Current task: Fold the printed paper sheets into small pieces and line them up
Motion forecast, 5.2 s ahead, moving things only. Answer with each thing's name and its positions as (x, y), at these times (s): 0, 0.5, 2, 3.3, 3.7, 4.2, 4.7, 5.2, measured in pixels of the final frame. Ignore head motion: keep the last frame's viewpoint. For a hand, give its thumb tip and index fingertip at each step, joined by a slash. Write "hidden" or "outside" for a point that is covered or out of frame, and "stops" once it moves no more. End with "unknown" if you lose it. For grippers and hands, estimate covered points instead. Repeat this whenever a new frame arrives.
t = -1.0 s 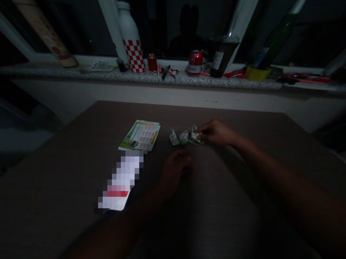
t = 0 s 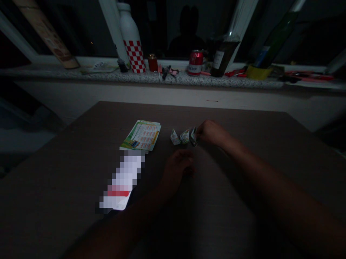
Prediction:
left hand: (194, 158)/(191, 155) (194, 160)/(192, 155) (200, 172)/(204, 156) (197, 166)/(198, 149) (198, 168)/(200, 149) (170, 155)/(169, 149) (144, 154)/(146, 146) (143, 154)/(145, 147)
right hand: (199, 135)/(199, 137) (200, 136)/(201, 137) (203, 136)/(202, 138) (199, 138)/(198, 140) (198, 138)/(197, 139) (198, 135)/(197, 138) (158, 150)/(155, 150) (152, 151)/(151, 152)

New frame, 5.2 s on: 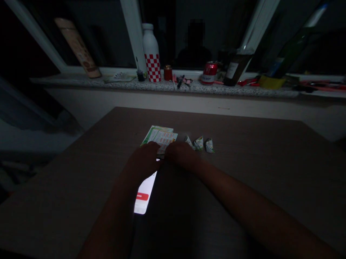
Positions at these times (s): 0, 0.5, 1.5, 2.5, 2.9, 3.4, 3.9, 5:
printed calendar paper sheet: (163, 141) (173, 134) (226, 172) (224, 181) (225, 183) (227, 186) (225, 186) (221, 182)
left hand: (160, 158)/(162, 151) (167, 142)/(158, 122) (213, 190)/(214, 182) (209, 183)/(213, 175) (211, 185)/(216, 177) (216, 193)/(219, 178) (212, 190)/(216, 179) (205, 177)/(207, 169)
right hand: (168, 155)/(166, 156) (183, 136)/(185, 141) (242, 162)/(237, 167) (223, 179)/(220, 176) (221, 182)/(219, 179) (221, 184)/(217, 180) (225, 188)/(221, 186) (221, 184)/(218, 183)

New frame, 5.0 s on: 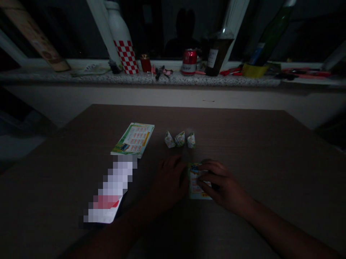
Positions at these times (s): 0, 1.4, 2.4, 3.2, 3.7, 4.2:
left hand: (185, 176)/(187, 167) (188, 172)/(184, 166) (189, 172)/(184, 166) (190, 173)/(184, 166) (188, 173)/(187, 167) (193, 182)/(199, 176)

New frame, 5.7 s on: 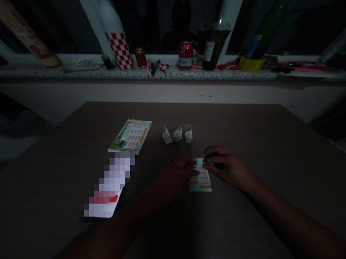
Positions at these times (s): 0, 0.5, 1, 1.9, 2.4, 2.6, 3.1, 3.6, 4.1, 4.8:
printed calendar paper sheet: (200, 175) (199, 175) (199, 175) (199, 167) (199, 169) (199, 169) (198, 173) (198, 172) (199, 169) (202, 164)
left hand: (189, 177)/(200, 175) (190, 177)/(200, 174) (189, 174)/(193, 154) (192, 170)/(194, 170) (196, 175)/(197, 176) (198, 177)/(198, 178) (196, 175)/(196, 176) (190, 171)/(191, 172) (182, 166)/(184, 166) (188, 173)/(190, 166)
right hand: (206, 166)/(203, 163) (211, 188)/(203, 157) (209, 180)/(202, 155) (208, 173)/(205, 173) (205, 178)/(202, 177) (204, 180)/(200, 178) (204, 180)/(199, 179) (207, 179)/(203, 178) (217, 174)/(214, 175) (220, 172)/(217, 173)

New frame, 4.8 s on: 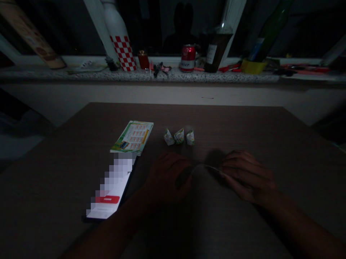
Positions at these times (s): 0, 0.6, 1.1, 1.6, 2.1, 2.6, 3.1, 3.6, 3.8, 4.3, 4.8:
printed calendar paper sheet: (204, 166) (204, 170) (204, 174) (208, 172) (205, 172) (205, 177) (204, 178) (209, 171) (208, 174) (203, 187) (206, 182)
left hand: (190, 175)/(193, 168) (191, 172)/(192, 172) (199, 179)/(200, 181) (191, 175)/(194, 177) (192, 176)/(194, 178) (199, 182)/(201, 181) (195, 181)/(198, 179) (185, 173)/(187, 171) (194, 176)/(195, 162) (191, 164)/(190, 167) (200, 178)/(200, 183)
right hand: (223, 174)/(220, 175) (219, 175)/(215, 172) (211, 178)/(210, 179) (225, 173)/(227, 177) (219, 179)/(219, 177) (212, 180)/(212, 182) (212, 181)/(212, 184) (221, 175)/(222, 180) (220, 175)/(221, 178) (221, 179)/(214, 171) (208, 207)/(208, 203)

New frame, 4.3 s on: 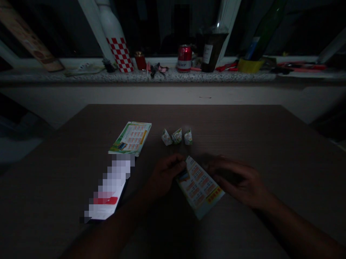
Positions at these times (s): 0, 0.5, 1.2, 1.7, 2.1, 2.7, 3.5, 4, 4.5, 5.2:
printed calendar paper sheet: (200, 187) (202, 182) (206, 184) (204, 178) (204, 178) (203, 179) (203, 178) (198, 178) (197, 178) (194, 176)
left hand: (187, 165)/(187, 167) (196, 178)/(196, 183) (201, 183)/(202, 185) (196, 176)/(198, 178) (196, 176)/(198, 176) (197, 177)/(198, 178) (195, 178)/(199, 178) (193, 175)/(197, 176) (191, 173)/(194, 174) (196, 183)/(197, 173)
right hand: (217, 179)/(209, 171) (204, 207)/(204, 202) (203, 193)/(206, 191) (208, 179)/(205, 171) (208, 178)/(206, 172) (208, 178)/(206, 173) (208, 180)/(205, 175) (210, 179)/(206, 177) (207, 175)/(203, 175) (205, 180)/(201, 180)

